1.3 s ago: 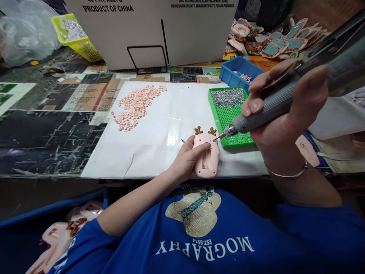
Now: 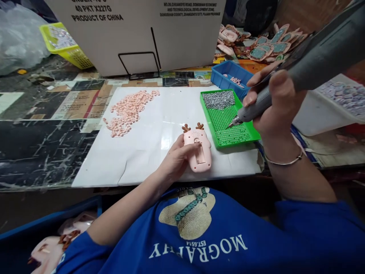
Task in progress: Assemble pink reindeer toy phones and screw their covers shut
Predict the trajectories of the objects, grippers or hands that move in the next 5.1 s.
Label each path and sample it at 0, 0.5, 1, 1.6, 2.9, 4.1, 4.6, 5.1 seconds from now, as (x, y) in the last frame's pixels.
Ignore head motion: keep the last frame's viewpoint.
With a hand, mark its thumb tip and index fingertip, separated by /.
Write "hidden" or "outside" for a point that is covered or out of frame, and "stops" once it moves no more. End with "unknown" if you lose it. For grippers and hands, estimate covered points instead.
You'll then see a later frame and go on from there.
pink reindeer toy phone: (197, 149) (199, 151) (194, 141) (194, 135) (186, 143) (157, 165) (158, 176) (170, 171)
gray electric screwdriver: (299, 76) (305, 77) (302, 75) (249, 113) hidden (255, 106) stops
left hand: (202, 143)/(198, 134) (203, 147)/(200, 136) (194, 132)/(193, 127) (195, 127)/(192, 122) (177, 129)/(183, 127) (140, 138)/(170, 152) (160, 157)/(182, 158) (179, 174)/(180, 162)
right hand: (271, 71)/(267, 77) (266, 82)/(272, 82) (286, 64)/(279, 75) (250, 97)/(224, 104) unknown

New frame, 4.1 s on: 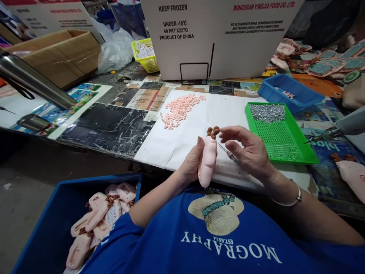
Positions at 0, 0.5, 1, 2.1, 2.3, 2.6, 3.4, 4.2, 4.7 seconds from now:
pink reindeer toy phone: (208, 159) (210, 169) (221, 167) (208, 163) (215, 161) (214, 166) (209, 164) (211, 166) (213, 184)
left hand: (202, 133)/(218, 151) (219, 152)/(229, 159) (230, 172)/(231, 162) (198, 151)/(201, 145) (203, 165)/(208, 154) (211, 168)/(214, 159) (199, 147)/(197, 142) (203, 148)/(202, 143) (217, 159)/(221, 163)
right hand: (220, 147)/(217, 133) (223, 153)/(224, 153) (232, 155)/(227, 156) (231, 150)/(218, 146) (217, 166)/(213, 153) (214, 168)/(212, 161) (210, 166)/(207, 149) (213, 164)/(206, 151) (216, 176)/(213, 149)

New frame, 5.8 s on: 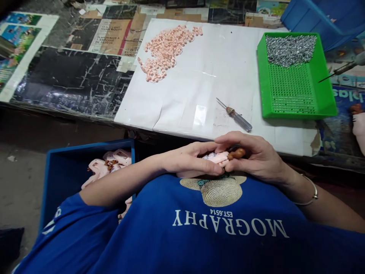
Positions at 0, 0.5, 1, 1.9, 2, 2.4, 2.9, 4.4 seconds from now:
left hand: (224, 174)/(234, 160) (225, 184)/(230, 161) (226, 181)/(228, 165) (227, 170)/(218, 167) (227, 170)/(216, 168) (225, 168)/(214, 170) (206, 167)/(207, 152) (220, 166)/(207, 169)
right hand: (220, 166)/(214, 149) (220, 171)/(215, 161) (223, 163)/(219, 163) (223, 165)/(221, 161) (223, 165)/(223, 165) (218, 164)/(223, 162) (225, 160)/(224, 151) (216, 161)/(216, 161)

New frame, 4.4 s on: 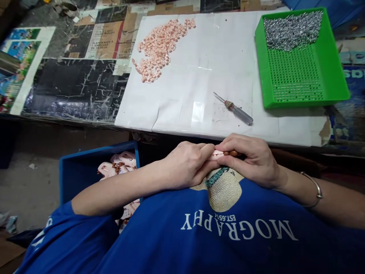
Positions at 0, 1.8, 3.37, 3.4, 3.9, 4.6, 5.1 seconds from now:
pink reindeer toy phone: (217, 155) (218, 118) (218, 127) (219, 127) (224, 111) (225, 115) (225, 116)
left hand: (220, 163)/(208, 167) (221, 131)/(227, 106) (228, 107)/(227, 112) (230, 107)/(228, 112) (222, 120)/(233, 106) (223, 120)/(226, 113) (225, 121)/(227, 110)

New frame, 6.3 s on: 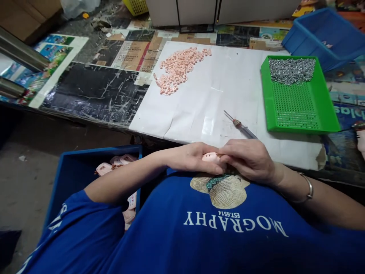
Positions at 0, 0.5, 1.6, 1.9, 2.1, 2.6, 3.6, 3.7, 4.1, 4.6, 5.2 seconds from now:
pink reindeer toy phone: (212, 159) (209, 118) (233, 85) (240, 82) (241, 83) (239, 83) (236, 88) (234, 85) (197, 100) (207, 123) (206, 121)
small manual screwdriver: (241, 126) (241, 126) (241, 126) (241, 126) (241, 126) (241, 126) (241, 126) (241, 126) (233, 119) (257, 107) (258, 109)
left hand: (225, 175)/(226, 170) (220, 120)/(215, 105) (239, 76)/(237, 67) (238, 89)/(240, 74) (236, 91)/(239, 76) (237, 93)/(237, 80) (238, 93)/(238, 87) (233, 90)/(230, 82) (198, 110)/(197, 99) (208, 152)/(214, 129) (214, 140)/(217, 133)
right hand: (226, 162)/(220, 162) (232, 104)/(237, 71) (236, 87)/(257, 49) (236, 87)/(240, 69) (236, 89)/(239, 70) (236, 89)/(237, 71) (235, 87)/(236, 85) (237, 85)/(243, 71) (226, 123)/(226, 118) (266, 81)/(245, 107) (263, 86)/(244, 117)

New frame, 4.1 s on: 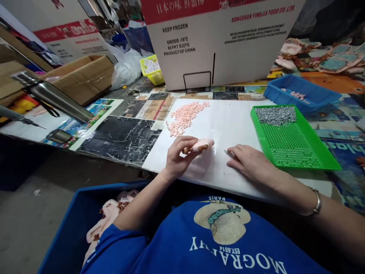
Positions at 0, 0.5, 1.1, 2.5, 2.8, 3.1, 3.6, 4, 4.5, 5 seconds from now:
pink reindeer toy phone: (200, 145) (210, 162) (209, 159) (201, 168) (203, 158) (212, 163) (213, 170) (212, 170) (213, 171) (212, 174)
small manual screwdriver: (234, 157) (245, 157) (246, 158) (228, 140) (231, 140) stops
left hand: (202, 153)/(200, 145) (214, 191)/(216, 168) (218, 178)/(221, 171) (207, 177)/(211, 167) (194, 152)/(197, 144) (203, 146)/(208, 140) (214, 162)/(216, 144) (217, 168)/(215, 144) (223, 172)/(215, 144) (227, 178)/(217, 147)
right hand: (229, 160)/(229, 155) (246, 139)/(237, 154) (245, 143)/(237, 162) (222, 145)/(217, 135) (218, 159)/(210, 151) (219, 166)/(212, 149) (218, 172)/(212, 153) (218, 170)/(213, 156) (223, 165)/(219, 153) (226, 155)/(221, 151)

